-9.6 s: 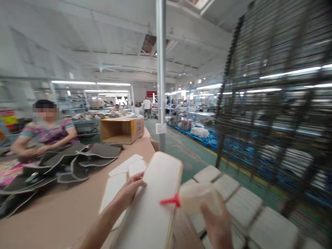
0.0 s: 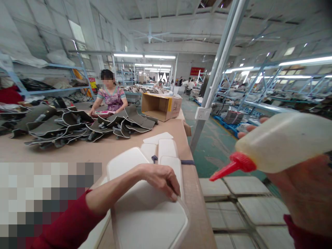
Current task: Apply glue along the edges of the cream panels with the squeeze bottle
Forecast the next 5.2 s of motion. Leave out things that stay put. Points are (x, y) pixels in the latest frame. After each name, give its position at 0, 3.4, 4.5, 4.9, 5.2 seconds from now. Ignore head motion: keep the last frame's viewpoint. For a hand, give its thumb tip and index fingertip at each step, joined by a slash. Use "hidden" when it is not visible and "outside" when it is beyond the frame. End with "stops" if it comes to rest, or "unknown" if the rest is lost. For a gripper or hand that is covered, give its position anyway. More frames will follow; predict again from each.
glue squeeze bottle with red nozzle: (283, 143) hidden hidden (244, 185) (239, 173)
cream rounded panel: (145, 207) (136, 200) (133, 194) (139, 195) (148, 189)
left hand: (175, 202)/(177, 205) (164, 170)/(161, 173) (158, 158)/(156, 163) (155, 153)/(153, 156) (155, 151)/(151, 154)

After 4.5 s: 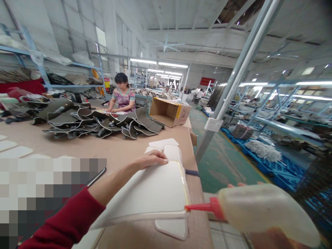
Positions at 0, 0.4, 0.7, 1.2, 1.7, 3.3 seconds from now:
glue squeeze bottle with red nozzle: hidden (261, 205) (257, 192) (240, 181) (233, 183) (224, 192)
cream rounded panel: (143, 195) (148, 197) (157, 193) (159, 196) (158, 197) (148, 204)
left hand: (170, 163)/(167, 167) (167, 157)/(163, 160) (167, 155)/(162, 158) (163, 160)/(158, 165) (160, 162)/(156, 166) (160, 157)/(156, 159)

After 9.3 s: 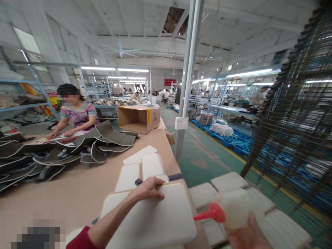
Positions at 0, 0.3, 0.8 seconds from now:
glue squeeze bottle with red nozzle: (241, 210) (248, 198) (255, 209)
cream rounded panel: (150, 217) outside outside
left hand: (162, 197)/(164, 194) (147, 224)/(157, 213) outside/(153, 238)
right hand: (248, 209)/(233, 197) (256, 205)/(249, 181) (265, 224)/(252, 186)

